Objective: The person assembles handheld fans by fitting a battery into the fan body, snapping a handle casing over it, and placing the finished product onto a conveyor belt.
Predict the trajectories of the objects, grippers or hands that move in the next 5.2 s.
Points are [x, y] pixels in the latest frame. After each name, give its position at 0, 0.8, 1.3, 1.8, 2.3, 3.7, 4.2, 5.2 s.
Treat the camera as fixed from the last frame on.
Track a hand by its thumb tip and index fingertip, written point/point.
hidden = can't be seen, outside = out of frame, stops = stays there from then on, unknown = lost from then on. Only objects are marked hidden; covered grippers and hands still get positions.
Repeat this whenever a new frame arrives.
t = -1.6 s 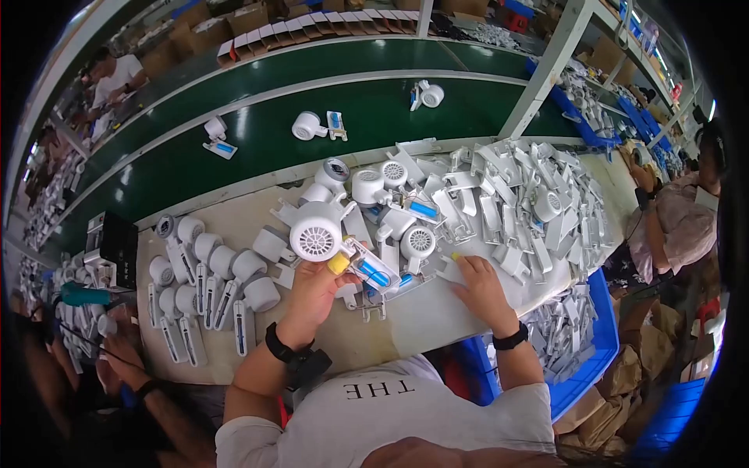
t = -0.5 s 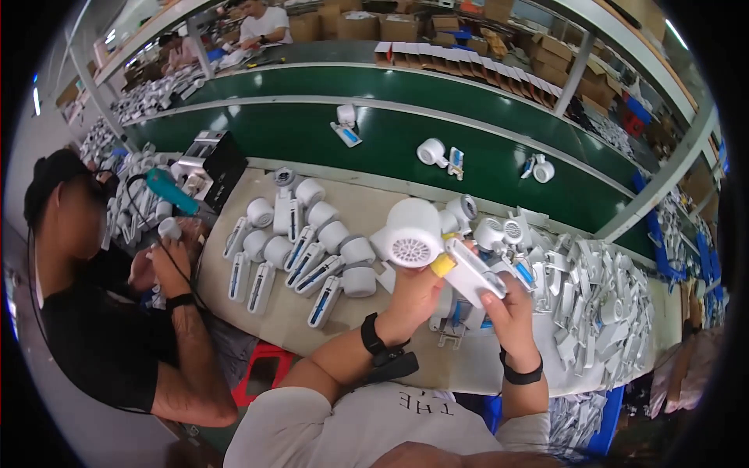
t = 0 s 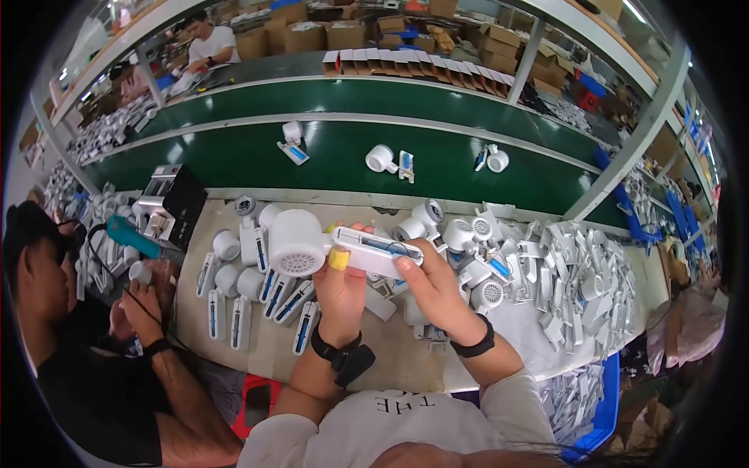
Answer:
white handheld fan: [331, 248] [226, 164] [221, 198] [219, 228] stops
white handheld fan: [293, 142] [293, 142] [293, 142] [269, 147] [405, 199] [472, 279] [469, 287] [437, 248]
white handheld fan: [390, 161] [390, 161] [390, 161] [414, 193] [445, 187] stops
left hand: [339, 249]/[339, 223] [228, 167]/[216, 162] [210, 178]/[206, 176] [270, 150]/[264, 152] [405, 155]/[416, 169] [463, 297]/[452, 282] [472, 307]/[471, 284] [453, 257]/[460, 245]
right hand: [395, 264]/[401, 255] [422, 277]/[414, 251] [405, 200]/[400, 189] [426, 189]/[419, 183] [456, 229]/[471, 164] [515, 303]/[515, 264] [517, 295]/[504, 267] [534, 280]/[541, 265]

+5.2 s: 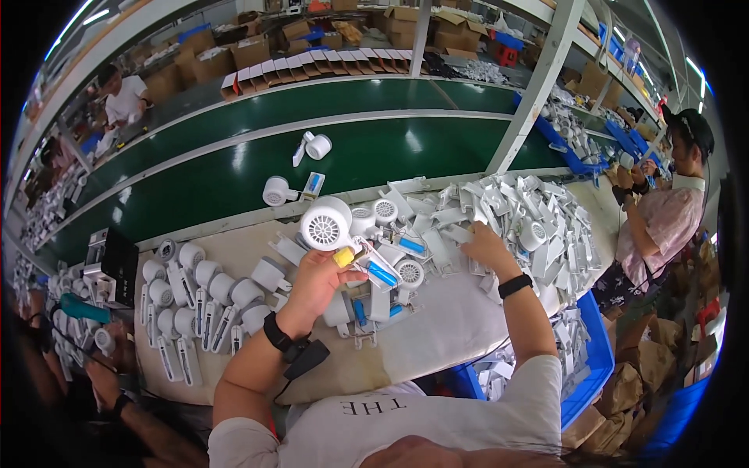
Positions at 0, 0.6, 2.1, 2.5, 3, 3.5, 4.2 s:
white handheld fan: [345, 243] [337, 255] [316, 262] [299, 259] [205, 212] [155, 257] [144, 263]
white handheld fan: [311, 146] [311, 146] [311, 146] [311, 146] [311, 146] [311, 146] [243, 154]
white handle casing: [477, 221] [363, 298] [349, 266] [346, 266] hidden hidden hidden
left hand: [345, 251]/[354, 236] [348, 263]/[353, 243] [325, 265]/[322, 244] [312, 262]/[314, 240] [226, 218]/[222, 204] [151, 265]/[153, 264] [262, 176]/[263, 171]
right hand: [463, 247]/[469, 229] [385, 303]/[372, 274] [371, 278]/[359, 244] [367, 275]/[368, 271] [353, 286]/[349, 272] [347, 272]/[342, 260] [344, 257]/[338, 246]

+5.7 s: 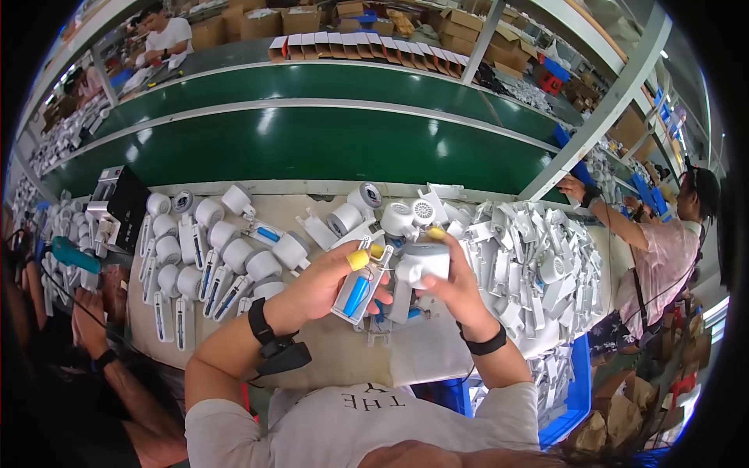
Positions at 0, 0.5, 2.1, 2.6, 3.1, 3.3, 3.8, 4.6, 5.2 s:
white handheld fan: [392, 271] [414, 273] [385, 254] [371, 242] [360, 248] [370, 251] [370, 251] [335, 250] [338, 251]
white handle casing: hidden hidden [523, 231] [399, 265] [391, 289] [391, 279] [390, 265] [371, 267] [381, 271]
left hand: [364, 254]/[384, 259] [385, 284]/[392, 279] [373, 267]/[384, 259] [365, 252]/[370, 235] [361, 263]/[362, 241] [365, 268]/[365, 246] [367, 265]/[366, 242] [335, 256]/[340, 233] [354, 258]/[351, 232]
right hand: [423, 280]/[434, 232] [429, 283]/[450, 254] [523, 242]/[525, 228] [399, 282]/[412, 242] [394, 299]/[393, 263] [392, 293]/[394, 256] [394, 279]/[402, 239] [389, 291]/[387, 272] [383, 294]/[401, 290]

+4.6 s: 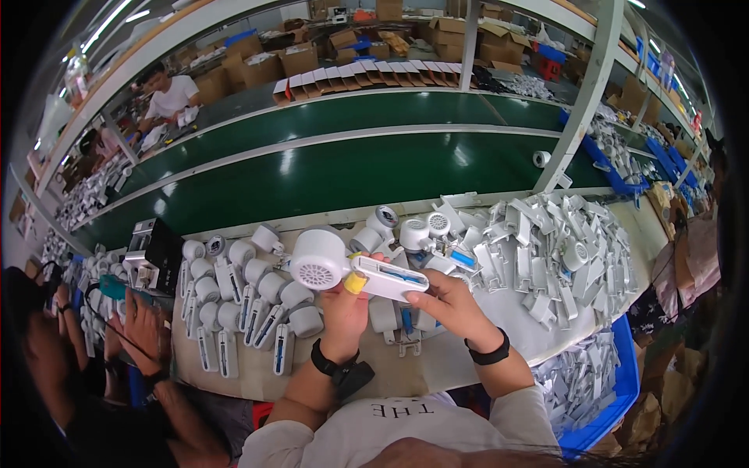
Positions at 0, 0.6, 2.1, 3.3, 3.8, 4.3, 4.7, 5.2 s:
white handheld fan: [275, 246] [275, 246] [280, 249] [395, 292] [411, 305] [407, 290] [405, 288] [414, 302]
white handheld fan: [350, 268] [368, 265] [208, 291] stops
left hand: [355, 274]/[357, 253] [372, 274]/[368, 252] [288, 253]/[279, 256] [372, 284]/[388, 284] [389, 292]/[413, 294] [391, 293]/[398, 292] [396, 299]/[392, 292] [399, 327]/[395, 308]
right hand: [409, 301]/[408, 284] [405, 305]/[425, 299] [387, 320]/[388, 307] [428, 317]/[432, 258] [446, 302]/[445, 287] [449, 301]/[445, 256] [447, 303]/[435, 264] [429, 314]/[413, 284]

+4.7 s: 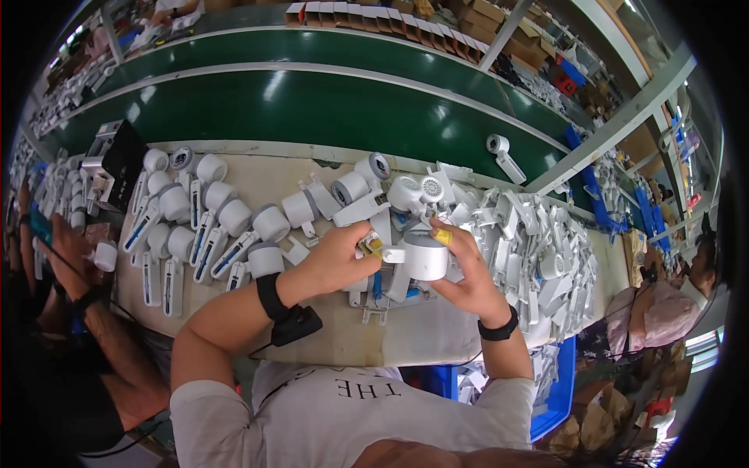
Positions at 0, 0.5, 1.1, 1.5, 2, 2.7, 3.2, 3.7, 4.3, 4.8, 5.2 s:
white handheld fan: [397, 254] [388, 271] [393, 226] [367, 206] [358, 197] [358, 219] [360, 224] [350, 220] [333, 219] [332, 211] [347, 219]
white handle casing: hidden hidden hidden [522, 224] [415, 246] [390, 237] [390, 232] [389, 242] [375, 249] [364, 229] [376, 241]
left hand: [375, 261]/[372, 252] [372, 292]/[371, 269] [381, 229]/[394, 233] [364, 217]/[373, 203] [359, 208]/[367, 197] [356, 225]/[367, 212] [367, 235]/[363, 212] [357, 228]/[357, 203] [346, 228]/[354, 206] [344, 219]/[348, 196] [350, 229]/[364, 207]
right hand: [430, 278]/[433, 235] [411, 286]/[403, 250] [501, 213]/[520, 216] [508, 230]/[524, 224] [415, 263]/[430, 227] [395, 253]/[404, 220] [395, 250]/[404, 217] [401, 255]/[402, 235] [369, 272]/[398, 261] [359, 250]/[381, 217] [379, 251]/[390, 229]

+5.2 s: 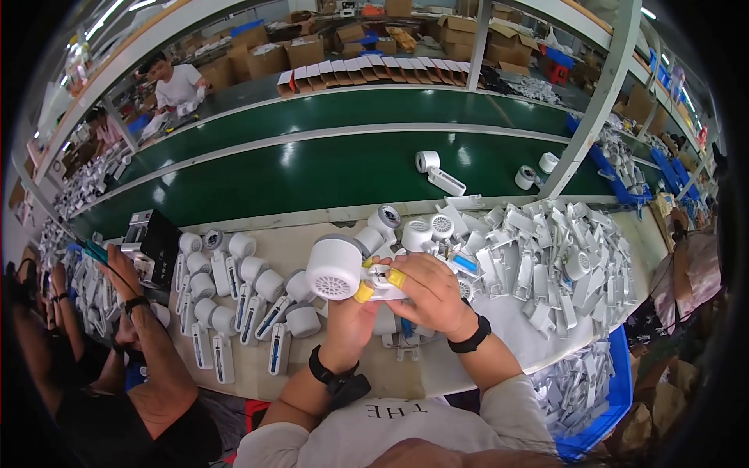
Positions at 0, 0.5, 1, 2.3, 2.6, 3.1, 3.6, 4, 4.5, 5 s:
white handheld fan: [357, 273] [357, 267] [353, 273] [352, 274] [346, 272] [357, 247] [278, 225] [276, 217] stops
white handheld fan: [437, 171] [437, 171] [437, 171] [437, 171] [437, 171] [437, 171] [371, 174] [342, 182] [310, 216] [323, 198]
white handheld fan: [529, 178] [529, 178] [529, 178] [529, 178] [529, 178] [529, 178] [529, 178] [529, 178] [529, 178] [463, 165]
white handle casing: [386, 287] [386, 293] [381, 307] [377, 283] [384, 282] [380, 278] hidden hidden hidden hidden
left hand: [361, 280]/[371, 259] [358, 272]/[377, 253] [363, 284]/[362, 253] [365, 277]/[360, 257] [355, 277]/[347, 254] [357, 251]/[356, 232] [282, 235]/[270, 220] [322, 195]/[319, 198] [304, 226]/[299, 220] [316, 229]/[318, 204]
right hand: [393, 294]/[394, 274] [396, 301]/[397, 284] [389, 312]/[388, 289] [383, 296]/[380, 265] [398, 294]/[398, 280] [395, 305]/[409, 298] [387, 197]/[396, 186] [367, 204]/[375, 198] [419, 192]/[423, 187] [462, 183]/[461, 155]

